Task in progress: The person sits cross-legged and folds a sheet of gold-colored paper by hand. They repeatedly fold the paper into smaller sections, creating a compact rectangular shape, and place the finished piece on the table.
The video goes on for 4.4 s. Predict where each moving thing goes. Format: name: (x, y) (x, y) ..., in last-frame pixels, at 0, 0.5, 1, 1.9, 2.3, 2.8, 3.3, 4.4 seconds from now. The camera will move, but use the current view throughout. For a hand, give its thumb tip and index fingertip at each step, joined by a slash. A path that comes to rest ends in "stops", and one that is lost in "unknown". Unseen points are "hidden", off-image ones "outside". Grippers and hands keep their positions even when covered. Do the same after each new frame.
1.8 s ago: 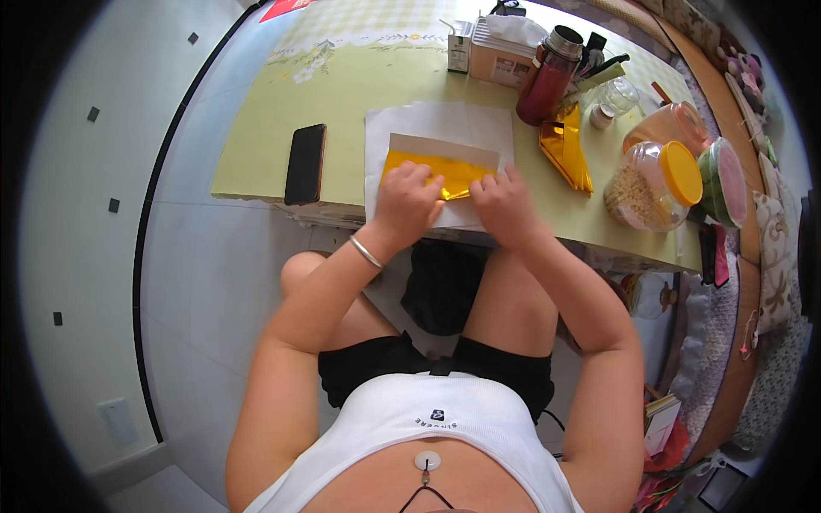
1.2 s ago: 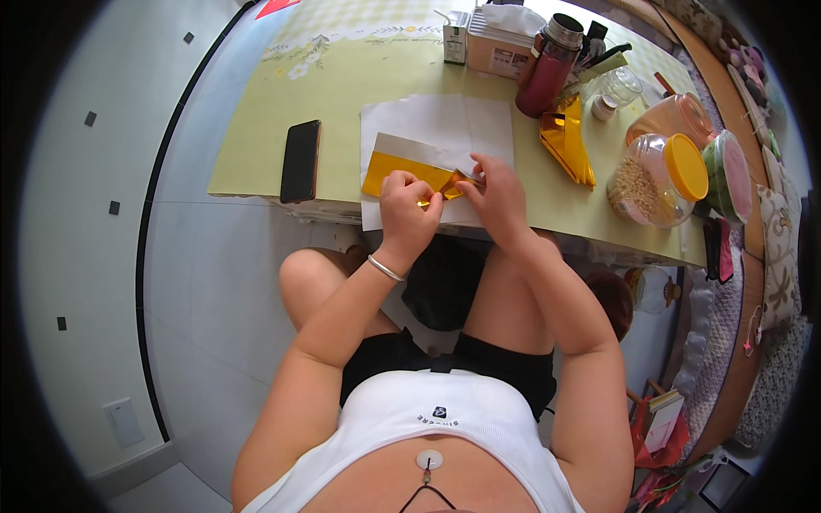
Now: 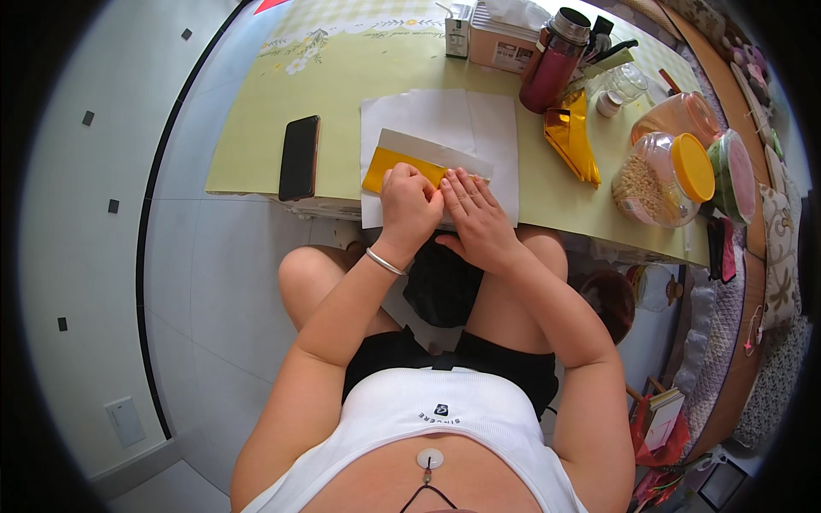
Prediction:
gold foil paper sheet: (427, 167) (422, 175) (430, 176) (429, 186) (436, 184) (436, 186) (452, 189) (430, 164)
left hand: (436, 188)/(428, 196) (397, 198)/(394, 188) (406, 198)/(410, 192) (401, 192)/(393, 193) (409, 198)/(410, 193) (410, 183)/(395, 173) (427, 187)/(430, 173) (389, 175)/(388, 169)
right hand: (440, 237)/(445, 182) (442, 246)/(425, 192) (457, 203)/(455, 172) (437, 199)/(433, 178) (439, 200)/(428, 174) (457, 175)/(446, 141) (461, 172)/(446, 160) (483, 163)/(476, 150)

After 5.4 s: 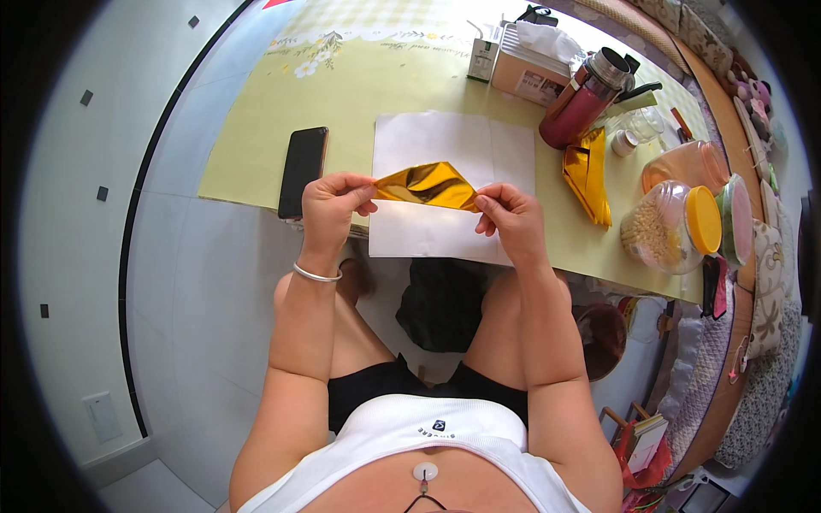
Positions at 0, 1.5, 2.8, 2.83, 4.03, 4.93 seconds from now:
gold foil paper sheet: (427, 186) (590, 175) stops
gold foil paper sheet with white back: (443, 224) (443, 224) (443, 224) (441, 225) (450, 200) (453, 193)
left hand: (371, 185)/(373, 180) (481, 174)/(492, 156) (482, 164)/(489, 155) (483, 163)/(490, 152) (408, 203)/(393, 212) (400, 192)/(399, 178)
right hand: (477, 198)/(472, 196) (603, 208)/(610, 196) (445, 264)/(449, 215) (441, 269)/(445, 217) (495, 200)/(506, 208) (488, 192)/(506, 200)

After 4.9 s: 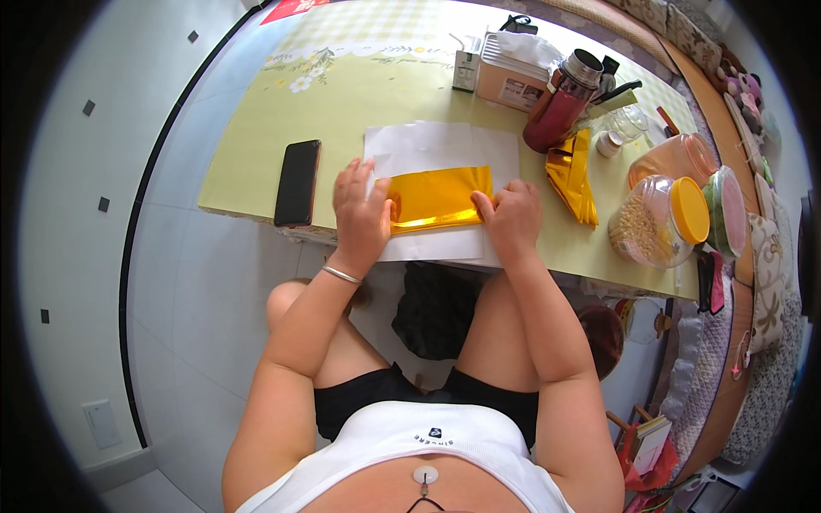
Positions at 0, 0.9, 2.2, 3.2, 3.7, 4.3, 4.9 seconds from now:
gold foil paper sheet with white back: (439, 199) (432, 199) (438, 196) (449, 217) (459, 205) (453, 219) (456, 222)
left hand: (389, 200)/(387, 186) (404, 267)/(392, 202) (383, 185)/(383, 186) (396, 194)/(395, 204) (411, 196)/(407, 198) (402, 205)/(395, 207) (408, 216)/(405, 217)
right hand: (475, 197)/(493, 204) (464, 254)/(475, 201) (485, 175)/(487, 183) (506, 204)/(506, 210) (512, 191)/(509, 194) (508, 203)/(508, 212) (512, 203)/(508, 212)

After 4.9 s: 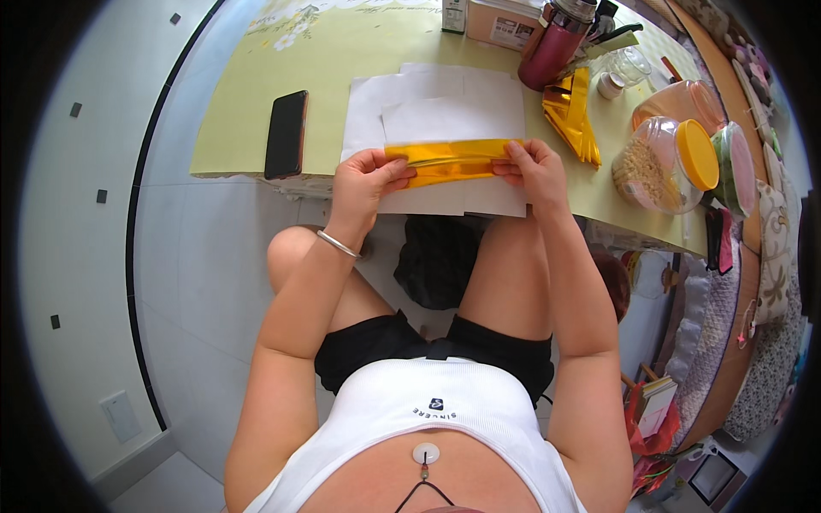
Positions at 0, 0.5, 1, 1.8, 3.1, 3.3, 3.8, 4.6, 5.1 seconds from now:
gold foil paper sheet with white back: (452, 162) (456, 169) (460, 176) (472, 173) (461, 174) (454, 168) (460, 164) (443, 156) (437, 172)
left hand: (400, 157)/(397, 158) (406, 176)/(391, 183) (412, 187)/(396, 191) (435, 189)/(472, 179) (421, 186)/(426, 168) (420, 180)/(422, 169) (419, 168)/(426, 162) (424, 155)/(432, 149) (388, 157)/(416, 159)
right hand: (510, 141)/(507, 152) (509, 153)/(513, 164) (509, 168)/(522, 171) (507, 166)/(520, 172) (499, 182)/(497, 157) (489, 173)/(482, 154) (499, 168)/(495, 163) (490, 199)/(482, 167) (478, 195)/(461, 182)

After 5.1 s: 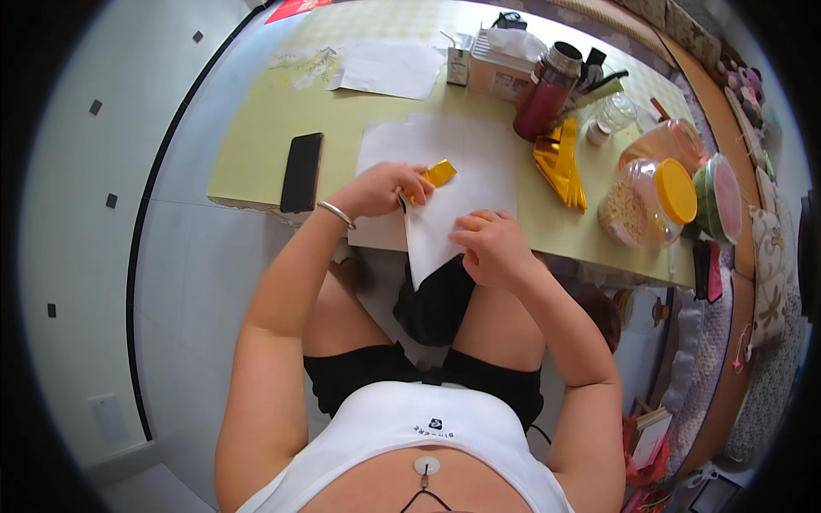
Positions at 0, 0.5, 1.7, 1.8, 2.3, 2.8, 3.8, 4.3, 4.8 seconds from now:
gold foil paper sheet with white back: (437, 215) (426, 221) (357, 220) (334, 204) (376, 194) (411, 196) (424, 194) (430, 204) (431, 194)
white paper sheet: (387, 69) (387, 69) (377, 71) (386, 88) (456, 210) (438, 224) stops
left hand: (393, 199)/(418, 203) (407, 207)/(414, 202) (361, 189)/(363, 186) (335, 181)/(338, 170) (377, 165)/(379, 159) (407, 161)/(416, 157) (417, 256)/(413, 221) (416, 249)/(418, 195) (397, 198)/(390, 201)
right hand: (473, 237)/(459, 225) (380, 107)/(384, 75) (414, 86)/(401, 83) (435, 99)/(419, 92) (502, 219)/(467, 201) (449, 218)/(439, 157) (470, 232)/(461, 213) (465, 229)/(461, 212) (471, 184)/(477, 190)

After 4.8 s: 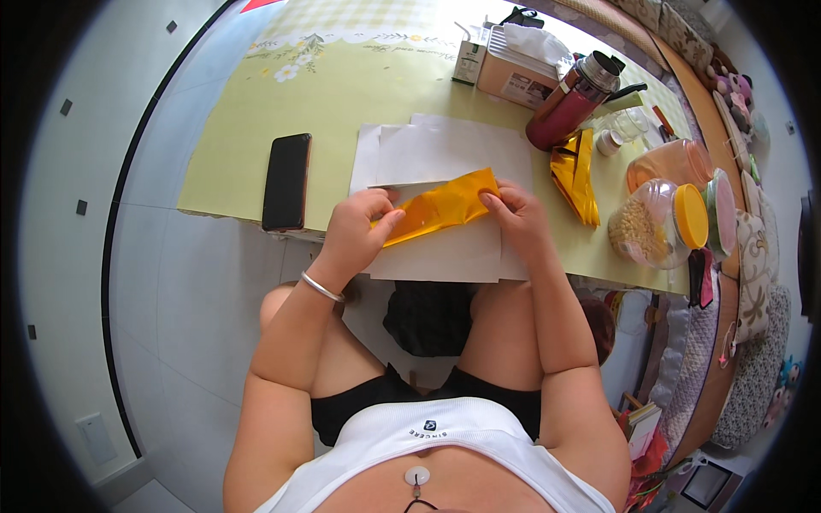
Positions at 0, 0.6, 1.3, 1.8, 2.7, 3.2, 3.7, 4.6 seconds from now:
gold foil paper sheet with white back: (437, 209) (445, 199) (435, 197) (436, 198) (433, 197) (432, 200) (430, 194) (417, 193)
left hand: (399, 215)/(391, 217) (410, 195)/(398, 195) (451, 272)/(441, 209) (448, 279)/(438, 210) (444, 277)/(429, 203) (437, 283)/(453, 214) (429, 288)/(434, 210) (434, 228)/(431, 226)
right hand: (482, 199)/(487, 204) (482, 198)/(497, 204) (481, 190)/(496, 197) (480, 184)/(490, 188) (477, 185)/(488, 190) (482, 187)/(496, 192) (437, 245)/(446, 193) (447, 231)/(451, 231)

